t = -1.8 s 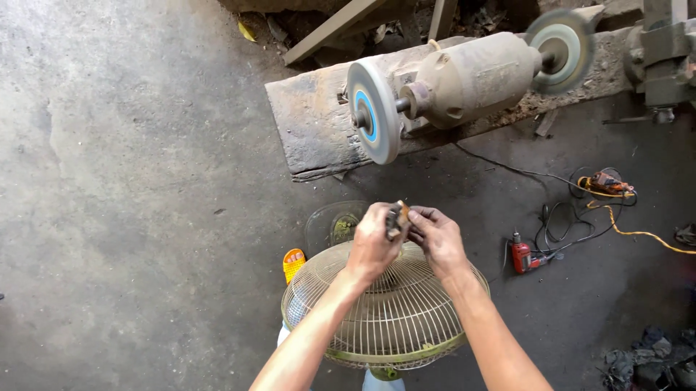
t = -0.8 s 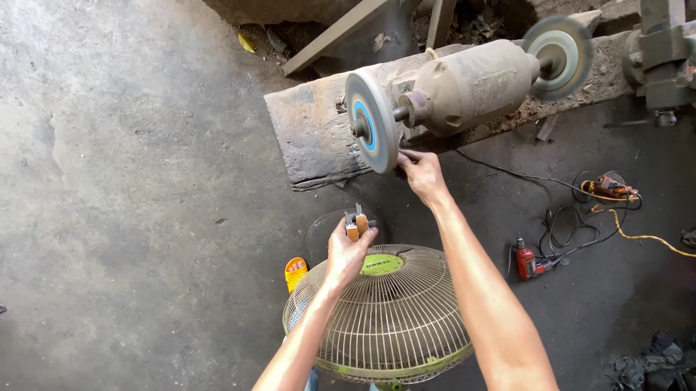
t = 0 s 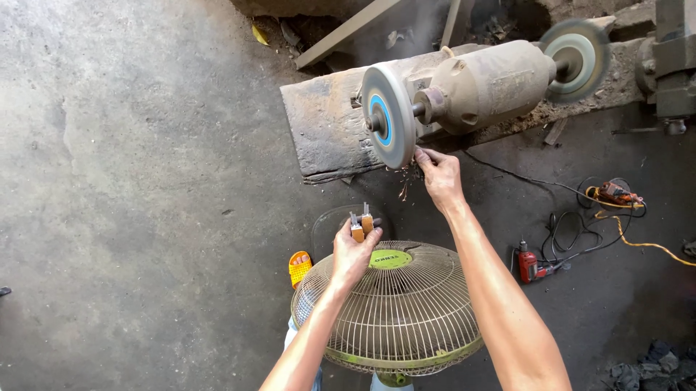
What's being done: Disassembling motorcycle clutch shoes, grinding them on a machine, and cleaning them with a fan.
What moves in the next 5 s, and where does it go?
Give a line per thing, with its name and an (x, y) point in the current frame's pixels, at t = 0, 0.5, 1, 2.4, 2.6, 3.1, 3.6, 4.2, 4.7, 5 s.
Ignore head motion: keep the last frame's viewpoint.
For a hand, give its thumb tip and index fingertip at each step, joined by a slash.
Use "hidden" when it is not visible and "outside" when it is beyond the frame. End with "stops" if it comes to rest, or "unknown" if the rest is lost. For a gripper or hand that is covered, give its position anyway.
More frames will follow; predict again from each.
bunch of clutch shoes: (362, 225) (352, 223) (367, 223) (394, 231) (394, 230) (357, 230) (350, 234) (346, 232) (382, 232) (404, 233)
curved clutch shoe: (419, 155) (420, 153) (426, 170) (417, 212) (428, 203) (417, 152) (417, 158) (420, 152) (422, 209) (417, 221)
left hand: (382, 233)/(376, 223) (373, 230)/(366, 221) (384, 230)/(376, 220) (419, 239)/(413, 214) (419, 231)/(416, 223) (376, 223)/(371, 232) (368, 227)/(364, 235) (371, 228)/(363, 230) (413, 241)/(394, 226) (421, 235)/(410, 223)
right hand: (415, 152)/(409, 149) (417, 153)/(411, 148) (434, 165)/(425, 159) (418, 228)/(424, 209) (436, 202)/(434, 192) (409, 147)/(404, 148) (416, 150)/(408, 154) (420, 143)/(410, 147) (440, 204)/(425, 196) (425, 225)/(424, 217)

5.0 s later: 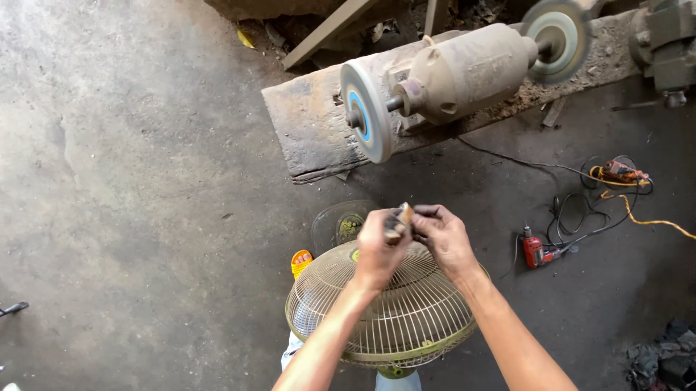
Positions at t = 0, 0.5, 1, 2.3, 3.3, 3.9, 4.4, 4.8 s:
bunch of clutch shoes: (394, 227) (364, 218) (345, 221) (366, 221) (368, 224) (344, 226) (365, 223) (395, 228)
curved clutch shoe: hidden (408, 222) (400, 149) (397, 204) (429, 158) (405, 148) (405, 155) (399, 206)
left hand: (410, 228)/(399, 217) (393, 220)/(379, 216) (367, 224)/(358, 218) (371, 219)/(369, 212) (385, 226)/(376, 212) (371, 230)/(356, 215) (389, 228)/(373, 213) (401, 224)/(395, 211)
right hand: (414, 218)/(414, 209) (423, 216)/(417, 220) (392, 143)/(389, 138) (409, 209)/(402, 192) (435, 154)/(431, 149) (400, 143)/(394, 144) (414, 153)/(406, 152) (404, 202)/(400, 204)

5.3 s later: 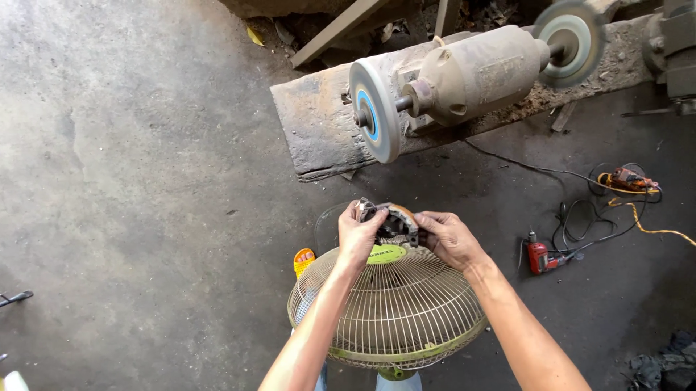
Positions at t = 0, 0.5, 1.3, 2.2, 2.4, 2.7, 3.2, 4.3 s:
bunch of clutch shoes: (370, 214) (352, 230) (343, 232) (352, 231) (356, 224) (363, 224) (310, 250) outside
curved clutch shoe: (402, 220) (409, 148) (411, 150) (420, 180) (408, 147) (388, 210) hidden hidden
left hand: (390, 212)/(378, 210) (372, 231)/(363, 226) (359, 231)/(350, 227) (369, 230)/(361, 222) (369, 222)/(360, 213) (365, 210)/(368, 212) (316, 250)/(321, 235) outside/(364, 378)
right hand: (414, 211)/(410, 218) (400, 142)/(396, 139) (408, 143)/(402, 140) (429, 174)/(422, 167) (407, 147)/(402, 143) (400, 220)/(395, 208) (453, 137)/(451, 130) (434, 314)/(433, 314)

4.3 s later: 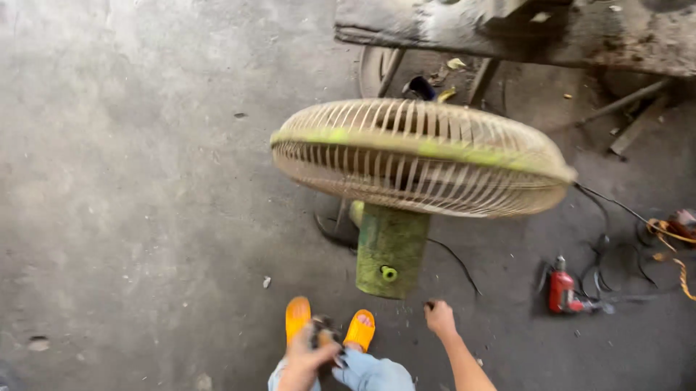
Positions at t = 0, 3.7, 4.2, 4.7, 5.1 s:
bunch of clutch shoes: (324, 337) hidden outside outside outside
green electric fan: (413, 174) outside outside hidden hidden
right hand: (427, 305)/(426, 306) outside outside outside outside

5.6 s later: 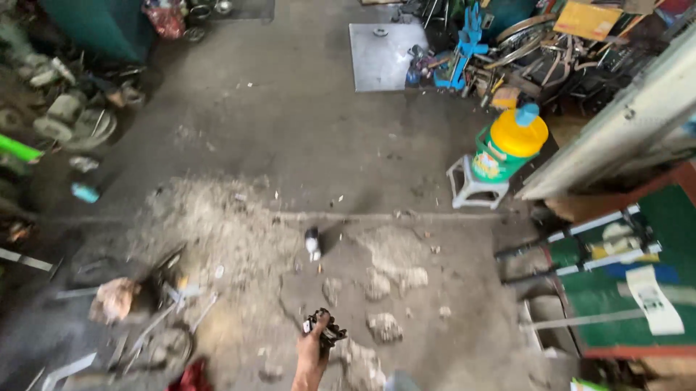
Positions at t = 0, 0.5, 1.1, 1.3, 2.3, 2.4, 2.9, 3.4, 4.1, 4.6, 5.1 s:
bunch of clutch shoes: (323, 328) (351, 137) (329, 11) outside outside outside outside outside outside outside outside
left hand: (324, 318)/(325, 317) (351, 133)/(352, 135) (329, 7)/(329, 11) outside outside outside outside outside outside outside outside

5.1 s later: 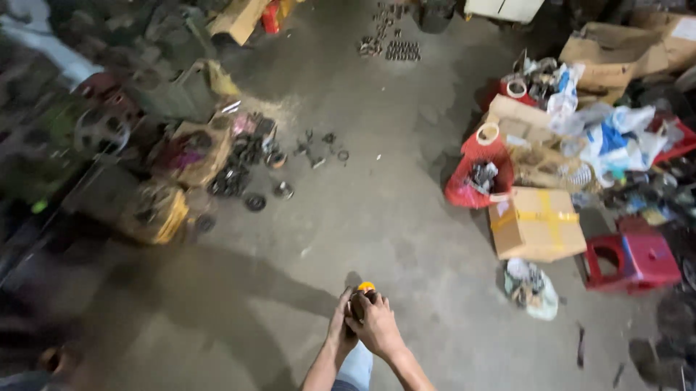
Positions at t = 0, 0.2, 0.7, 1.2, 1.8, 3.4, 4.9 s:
bunch of clutch shoes: (361, 302) (388, 211) (408, 84) (374, 27) (330, 22) hidden hidden
left hand: (350, 290)/(368, 291) (380, 201)/(387, 201) (405, 77)/(404, 80) (367, 27)/(367, 28) (325, 23)/(324, 31) unknown
right hand: (349, 319)/(360, 298) (380, 219)/(384, 208) (410, 87)/(409, 78) (377, 26)/(373, 24) (333, 17)/(328, 22) unknown

